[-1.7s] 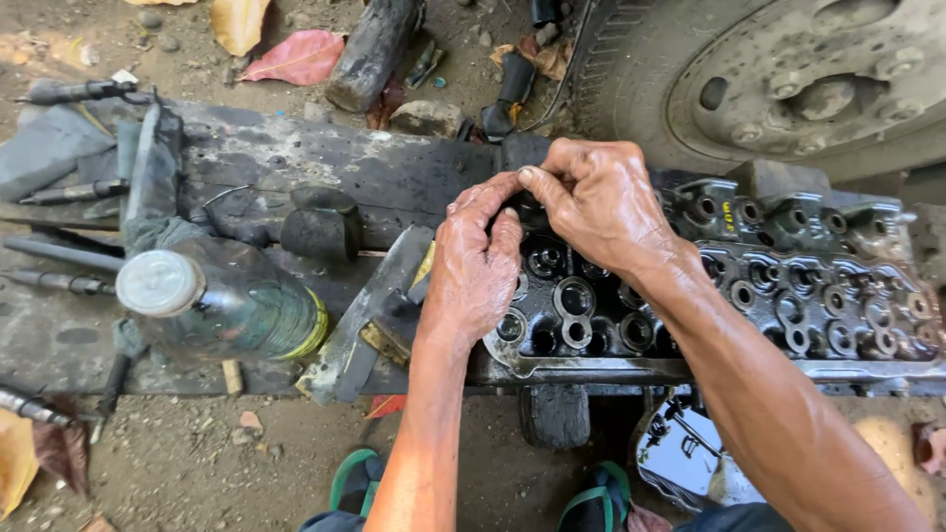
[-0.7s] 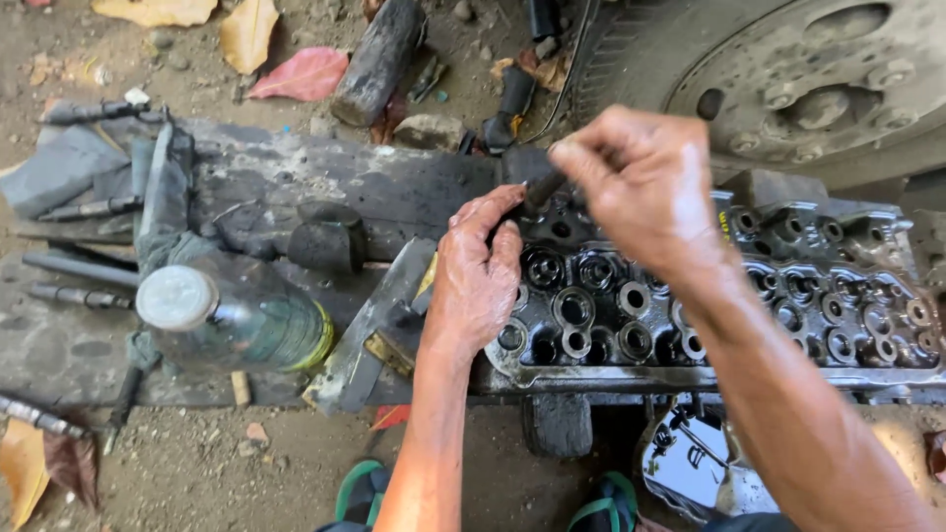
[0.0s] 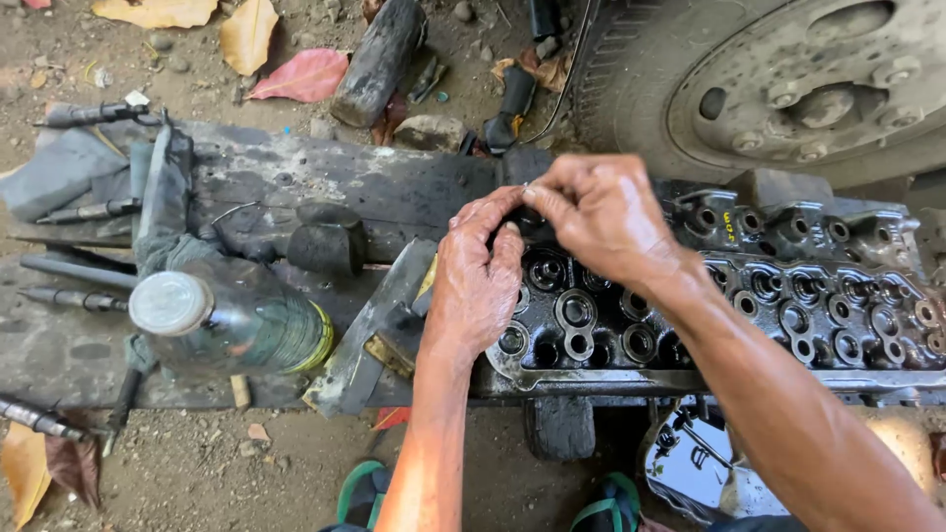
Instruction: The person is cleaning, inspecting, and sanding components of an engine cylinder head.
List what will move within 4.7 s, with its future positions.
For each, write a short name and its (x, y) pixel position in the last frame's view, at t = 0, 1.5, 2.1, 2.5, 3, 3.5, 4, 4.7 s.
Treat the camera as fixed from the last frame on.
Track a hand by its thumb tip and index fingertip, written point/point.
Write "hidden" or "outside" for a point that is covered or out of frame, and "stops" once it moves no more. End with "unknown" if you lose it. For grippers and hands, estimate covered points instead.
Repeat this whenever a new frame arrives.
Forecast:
clear plastic bottle with white cap: (234, 318) (234, 318) (234, 318) (234, 318) (234, 318) (244, 329) (383, 300) (441, 296)
dark cylindrical sanding rod: (529, 214) (533, 206) (536, 208) (539, 219) (583, 213) (578, 215) (577, 221) (553, 242)
left hand: (506, 235)/(531, 199) (504, 236)/(524, 202) (507, 239)/(529, 203) (515, 245)/(535, 202) (517, 301)/(530, 194) (348, 369)/(220, 328) (364, 406)/(325, 296) (388, 371)/(368, 314)
right hand: (531, 194)/(532, 200) (537, 183)/(538, 190) (535, 184)/(540, 196) (549, 207)/(542, 194) (589, 188)/(593, 214) (583, 186)/(581, 199) (590, 196)/(586, 198) (560, 223)/(555, 210)

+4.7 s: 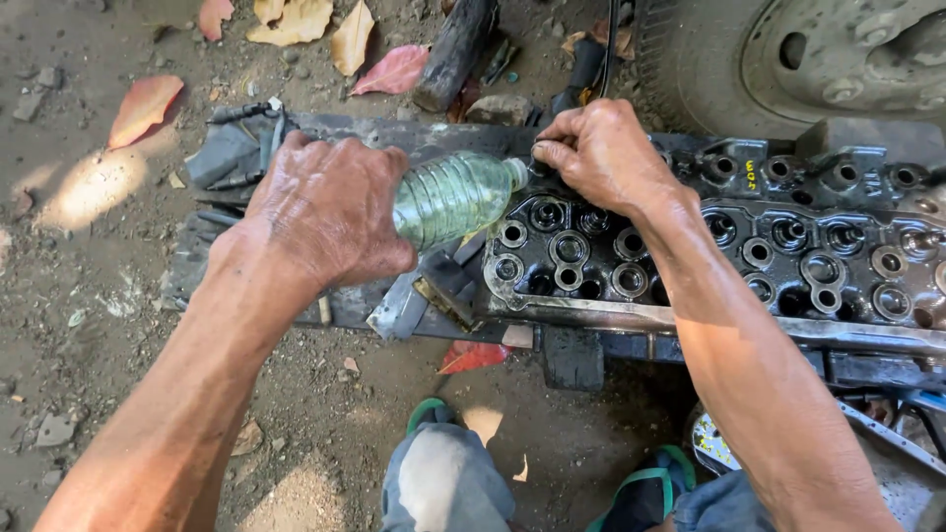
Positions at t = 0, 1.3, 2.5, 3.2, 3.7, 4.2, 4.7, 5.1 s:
clear plastic bottle with white cap: (432, 204) (295, 240) (293, 217) stops
dark cylindrical sanding rod: (541, 168) (535, 140) (532, 116) (522, 108) (522, 118) (521, 110) (519, 114) (525, 94)
left hand: (380, 244)/(370, 208) (363, 263)/(269, 237) (511, 156)/(528, 127) (503, 146)/(523, 119) stops
right hand: (543, 150)/(544, 141) (538, 111)/(538, 117) (538, 90)/(534, 99) (533, 86)/(533, 101) (530, 98)/(522, 106) (534, 86)/(528, 95) (524, 97)/(523, 107) (544, 70)/(547, 75)

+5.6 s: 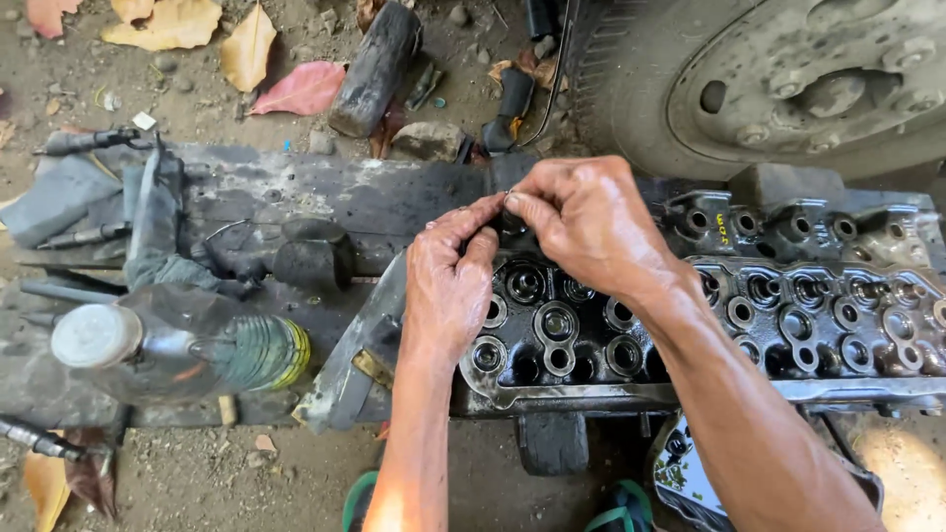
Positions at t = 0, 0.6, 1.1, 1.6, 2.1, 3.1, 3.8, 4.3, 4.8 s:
large gray sandpaper sheet with yellow backing: (359, 343) (359, 343) (389, 312) (423, 328) (413, 333) (445, 215) (446, 228) (425, 231) (371, 225)
left hand: (485, 240)/(499, 203) (476, 249)/(490, 209) (365, 333)/(366, 326) (388, 374)/(381, 345) (384, 375)/(357, 352) (464, 348)/(421, 250) (413, 328)/(427, 267) (393, 297)/(394, 271) (293, 284)/(300, 231)
right hand: (521, 203)/(520, 204) (534, 192)/(537, 192) (525, 204)/(523, 196) (525, 210)/(526, 203) (529, 212)/(527, 208) (489, 178)/(484, 185) (510, 151)/(545, 127) (479, 210)/(488, 169) (464, 217)/(448, 185)

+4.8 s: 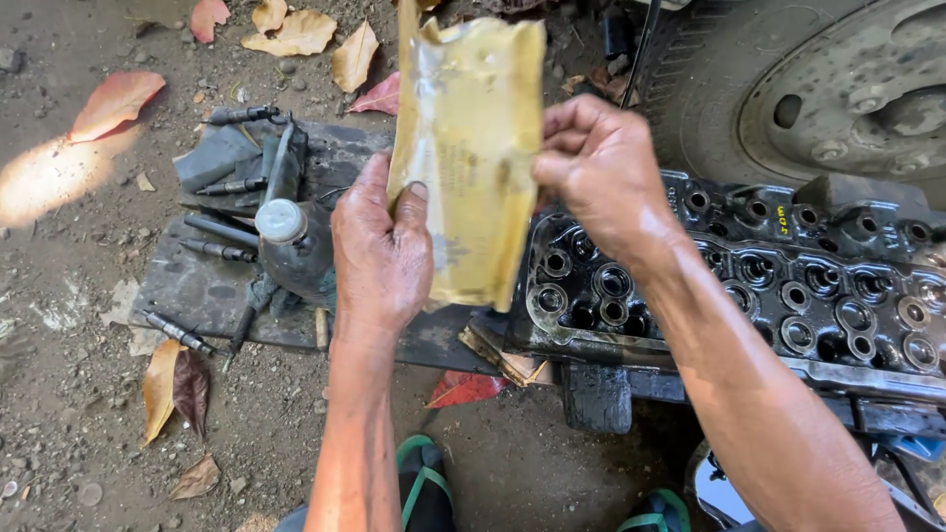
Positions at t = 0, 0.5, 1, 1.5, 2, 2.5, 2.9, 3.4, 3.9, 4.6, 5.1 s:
dark cylindrical sanding rod: hidden (581, 214) (581, 214) (581, 214) (581, 214) (581, 214) (581, 214) (581, 214) (581, 214) (598, 266) (588, 270)
large gray sandpaper sheet with yellow backing: (470, 163) (466, 200) (472, 178) (888, 495) outside (664, 531) hidden hidden hidden hidden hidden
left hand: (408, 199)/(418, 162) (464, 235)/(439, 203) (451, 227)/(442, 135) (904, 525)/(892, 457) (594, 335)/(634, 284) (526, 351)/(544, 297) (563, 339)/(560, 270) (547, 308)/(554, 264) (540, 270)/(553, 243) (604, 251)/(618, 250) (592, 252)/(597, 256)
right hand: (538, 171)/(529, 142) (600, 179)/(599, 156) (655, 302)/(642, 282) outside/(862, 509) outside/(668, 529) outside (620, 403)/(614, 411) (577, 426)/(569, 430) (639, 456)/(680, 496) (624, 260)/(610, 263) (611, 260)/(606, 270)

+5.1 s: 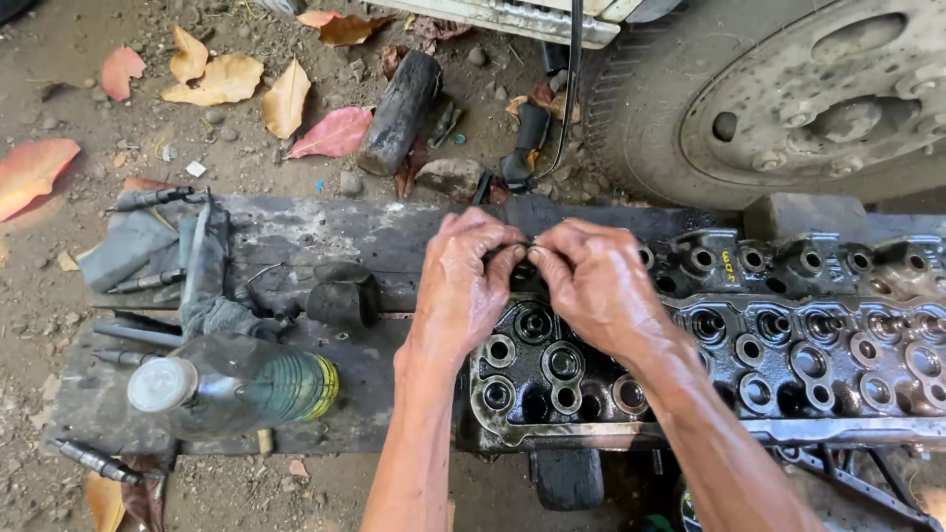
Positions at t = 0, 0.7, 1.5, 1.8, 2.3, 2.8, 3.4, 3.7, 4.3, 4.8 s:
dark cylindrical sanding rod: (525, 263) (537, 256) (526, 267) (526, 261) (539, 244) (525, 262) (528, 253) (529, 250) (540, 240) (525, 256)
left hand: (521, 246)/(525, 250) (530, 237)/(541, 243) (520, 248)/(532, 248) (519, 240)/(530, 244) (525, 232)/(538, 222) (505, 247)/(521, 237) (517, 236)/(531, 242) (520, 227)/(532, 235) (524, 229)/(532, 220) (505, 242)/(519, 233)
right hand: (541, 252)/(538, 263) (555, 235)/(548, 250) (545, 249)/(539, 263) (546, 242)/(538, 247) (561, 230)/(555, 228) (543, 248)/(534, 243) (548, 239)/(540, 249) (548, 229)/(540, 241) (556, 228)/(554, 229) (540, 241)/(534, 238)

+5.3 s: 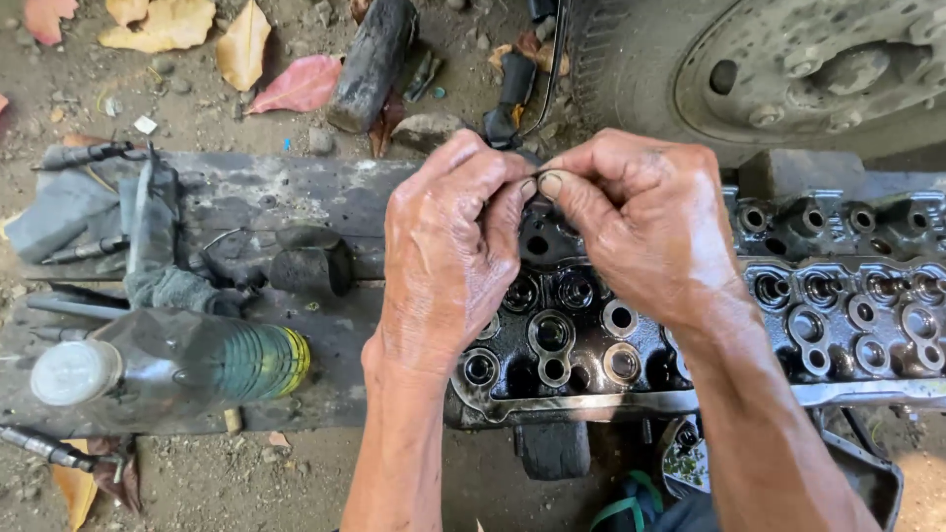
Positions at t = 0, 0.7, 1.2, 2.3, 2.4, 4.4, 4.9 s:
dark cylindrical sanding rod: (535, 198) (535, 197) (529, 196) (403, 313) (403, 313) (403, 313) hidden
small folded sandpaper piece: hidden hidden hidden (437, 407) (437, 407) (449, 370) (459, 415)
left hand: (518, 191)/(527, 181) (516, 192)/(530, 180) (513, 200)/(522, 181) (374, 311)/(364, 289) (373, 316)/(366, 287) (471, 372)/(416, 384) (464, 413)/(460, 412)
right hand: (553, 184)/(548, 186) (545, 185)/(544, 192) (537, 217)/(537, 200) outside outside unknown

